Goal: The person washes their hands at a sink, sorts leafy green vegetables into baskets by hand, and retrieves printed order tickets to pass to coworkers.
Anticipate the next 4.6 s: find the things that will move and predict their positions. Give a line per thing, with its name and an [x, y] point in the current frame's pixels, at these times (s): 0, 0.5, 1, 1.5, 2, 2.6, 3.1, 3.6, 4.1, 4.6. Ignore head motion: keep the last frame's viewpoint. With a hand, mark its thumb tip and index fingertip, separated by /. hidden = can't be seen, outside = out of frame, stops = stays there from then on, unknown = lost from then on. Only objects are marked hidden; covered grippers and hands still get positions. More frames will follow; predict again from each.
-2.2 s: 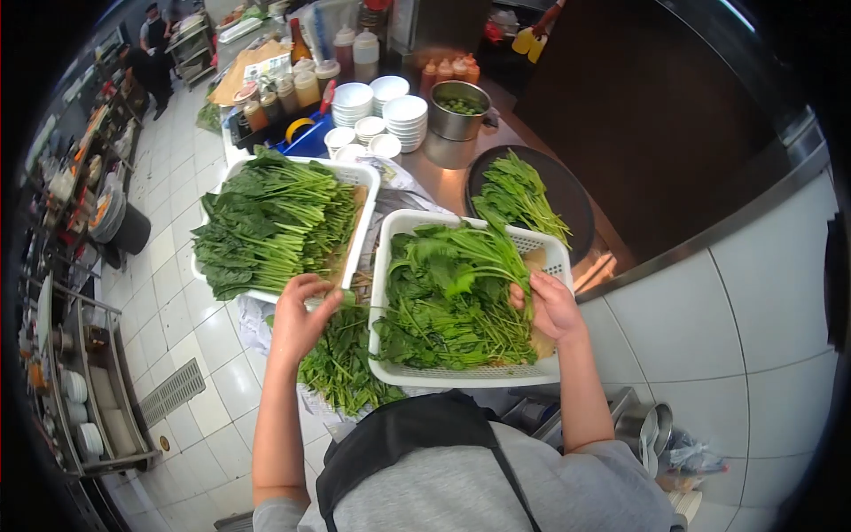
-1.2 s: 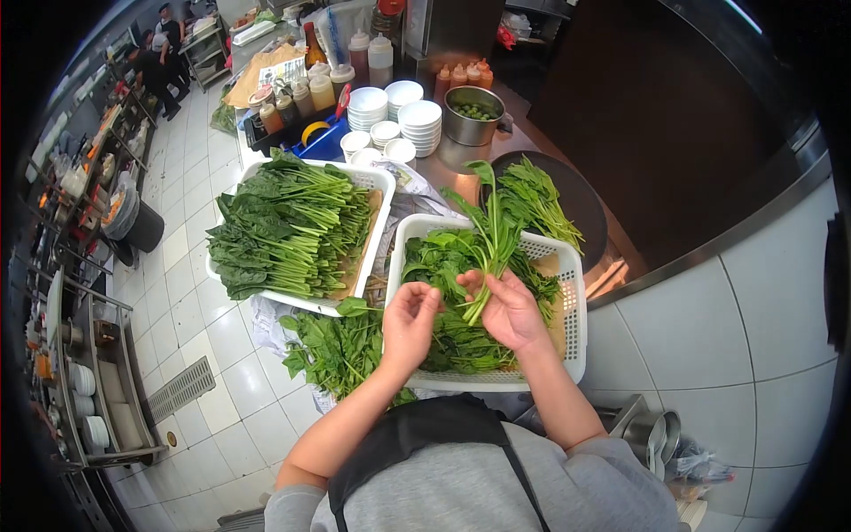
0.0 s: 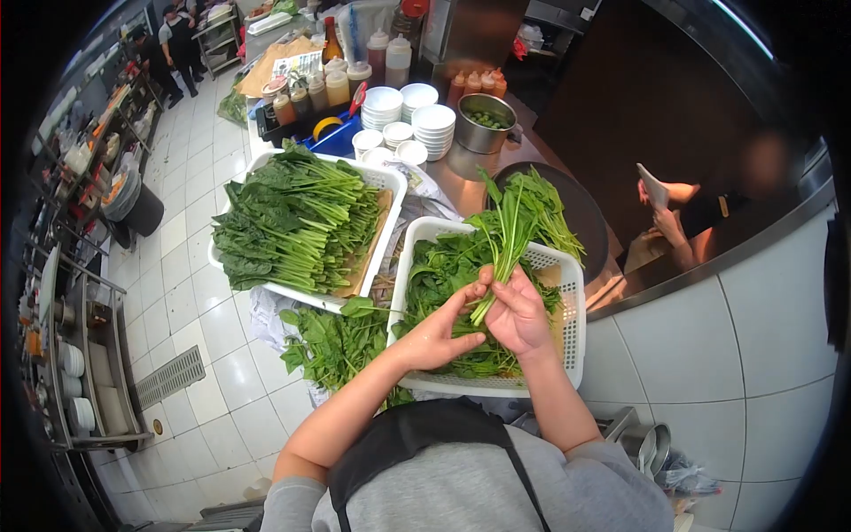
bunch of leafy greens: [507, 239] [532, 229] [542, 157] [540, 208] stops
left hand: [480, 330]/[484, 288] [454, 348]/[463, 340] [415, 350]/[423, 330] [427, 349]/[434, 330] [425, 350]/[432, 332] [428, 353]/[435, 334] [423, 359]/[430, 340] [429, 355]/[436, 337] [416, 360]/[423, 341] [350, 349]/[351, 324]
right hand: [500, 283]/[496, 266] [525, 272]/[518, 260] [565, 187]/[561, 184] [582, 232]/[583, 223] [563, 212]/[565, 204] [576, 212]/[580, 207] [536, 208]/[537, 204] [554, 207]/[553, 203] [548, 207]/[549, 209] [383, 356]/[372, 349]

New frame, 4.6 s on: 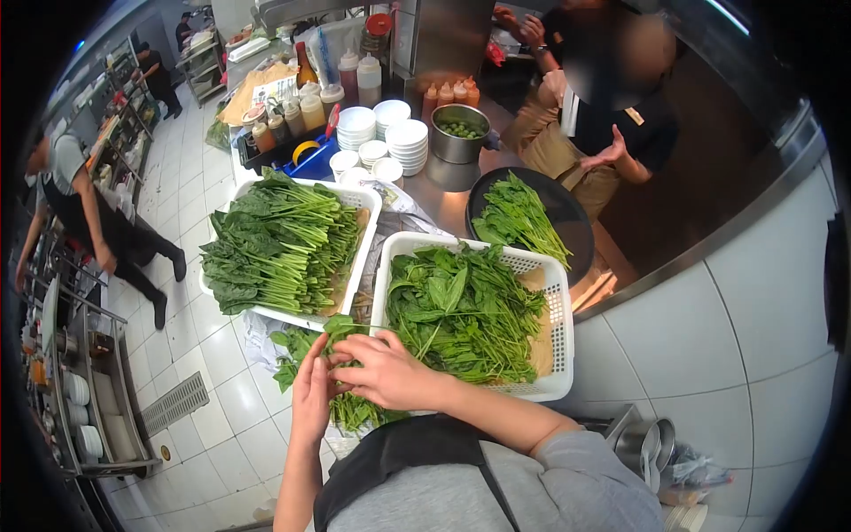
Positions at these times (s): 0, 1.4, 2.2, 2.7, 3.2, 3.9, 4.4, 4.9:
green stem with a long leaf: hidden hidden hidden hidden hidden [346, 340] [390, 334] [525, 194]
left hand: [328, 364]/[329, 341] [344, 398]/[339, 381] [354, 394]/[350, 378] [350, 393]/[346, 376] [352, 393]/[349, 377] [379, 339]/[387, 335] [415, 350]/[416, 338] [422, 357]/[424, 363]
right hand: [359, 370]/[347, 363] [513, 307]/[505, 289] [528, 300]/[523, 284] [517, 317]/[520, 312] [537, 303]/[533, 297] [423, 362]/[419, 369] [416, 358]/[412, 336] [525, 203]/[520, 202]

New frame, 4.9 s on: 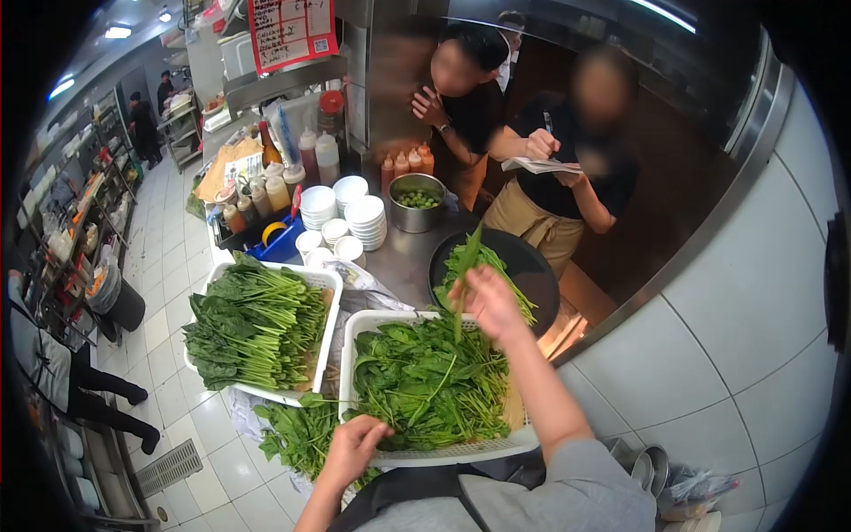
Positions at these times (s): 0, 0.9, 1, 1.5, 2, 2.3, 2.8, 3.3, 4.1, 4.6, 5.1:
thin leafy green sprig: hidden hidden hidden [364, 436] [318, 438] [340, 450] [336, 449] [332, 448] [369, 428] [375, 420] [360, 429]
left hand: [383, 427]/[387, 432] [346, 442]/[352, 439] [355, 442]/[355, 424] [367, 439]/[366, 431] [321, 443]/[320, 433] [329, 451]/[327, 441] [316, 449]/[313, 442] [291, 444]/[288, 434] [315, 449]/[307, 441] [321, 451]/[314, 445] [322, 459]/[319, 445]
right hand: [467, 275]/[463, 275] [444, 390]/[442, 387] [436, 396]/[435, 392] [382, 441]/[374, 425] [411, 411]/[410, 396] [359, 448]/[353, 434] [368, 446]/[366, 439] [365, 447]/[364, 440] [397, 429]/[396, 424] [400, 414]/[397, 408] [384, 426]/[382, 419]

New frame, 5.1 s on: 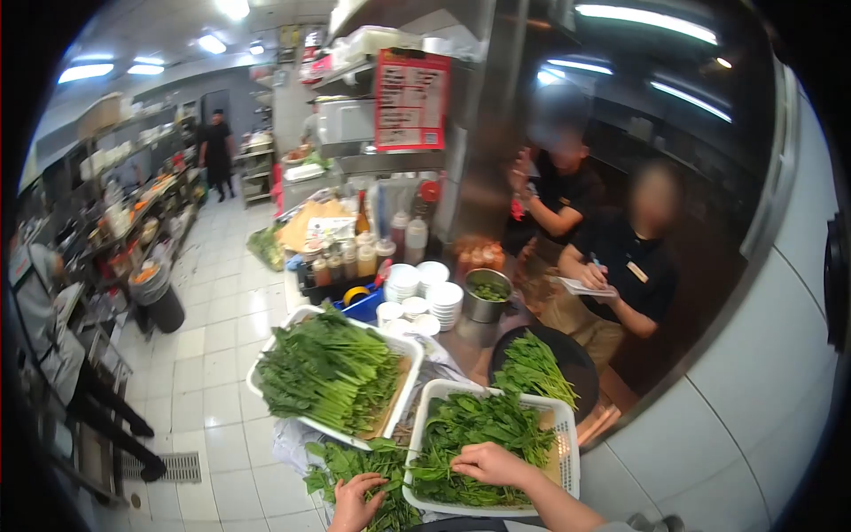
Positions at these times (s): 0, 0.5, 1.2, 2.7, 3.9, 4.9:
thin leafy green sprig: [433, 471] [450, 472] [546, 356] [539, 364] [534, 359] hidden
left hand: [387, 494]/[387, 482] [398, 494]/[399, 483] [395, 493]/[395, 484] [403, 492]/[404, 482] [401, 496]/[401, 486] [382, 490]/[384, 473]
right hand: [458, 470]/[454, 465] [476, 469]/[472, 465] [561, 360]/[562, 354] [555, 385]/[554, 382] [539, 377]/[538, 373] [414, 471]/[411, 466]

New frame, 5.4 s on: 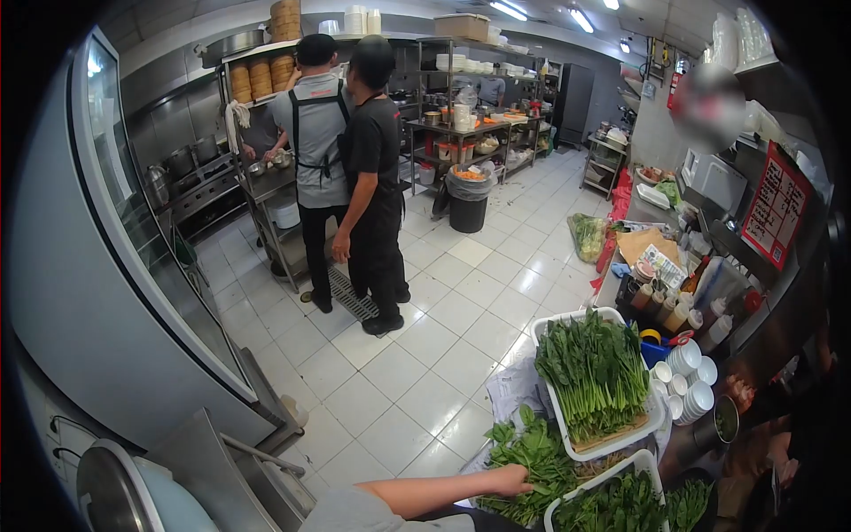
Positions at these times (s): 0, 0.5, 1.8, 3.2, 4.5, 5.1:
broad green leaf with stem: hidden hidden [652, 504] [704, 509] hidden hidden
green stem with a long leaf: hidden hidden hidden hidden [671, 492] [656, 479]

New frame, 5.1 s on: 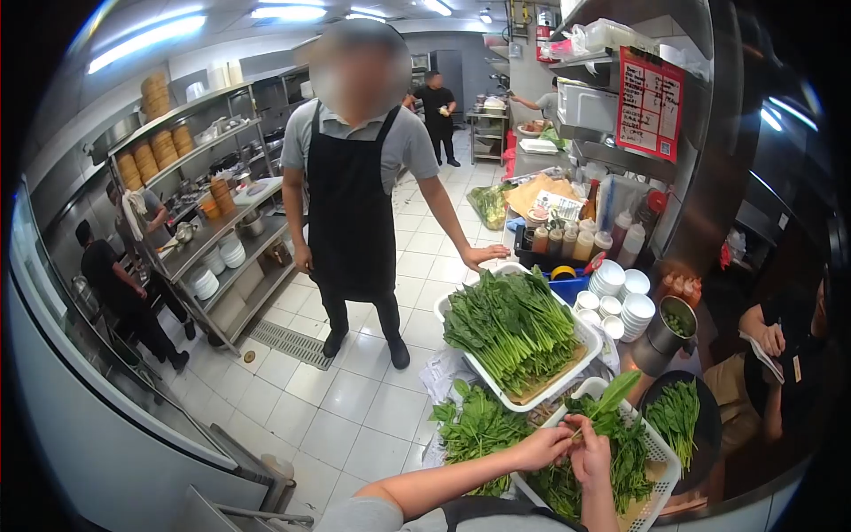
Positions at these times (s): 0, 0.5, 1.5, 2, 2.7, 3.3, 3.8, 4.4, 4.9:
green stem with a long leaf: [605, 402] [623, 398] [503, 401] [528, 393] [588, 399] [691, 408] hidden hidden hidden
handful of leafy greens: hidden hidden hidden hidden hidden hidden [601, 420] [610, 429] [617, 444]
left hand: [572, 441]/[570, 448] [551, 442]/[549, 449] [527, 422]/[536, 425] [523, 428]/[527, 434] [550, 448]/[550, 454] [518, 437]/[517, 442] [528, 439]/[526, 445] [518, 443]/[519, 449] [515, 443]/[516, 449]
right hand: [587, 422]/[575, 417] [618, 415]/[607, 417] [528, 441]/[520, 451] [533, 439]/[532, 431] [577, 428]/[570, 434] [684, 424]/[692, 418] [598, 446]/[604, 437] [600, 465]/[635, 430] [622, 463]/[630, 436]

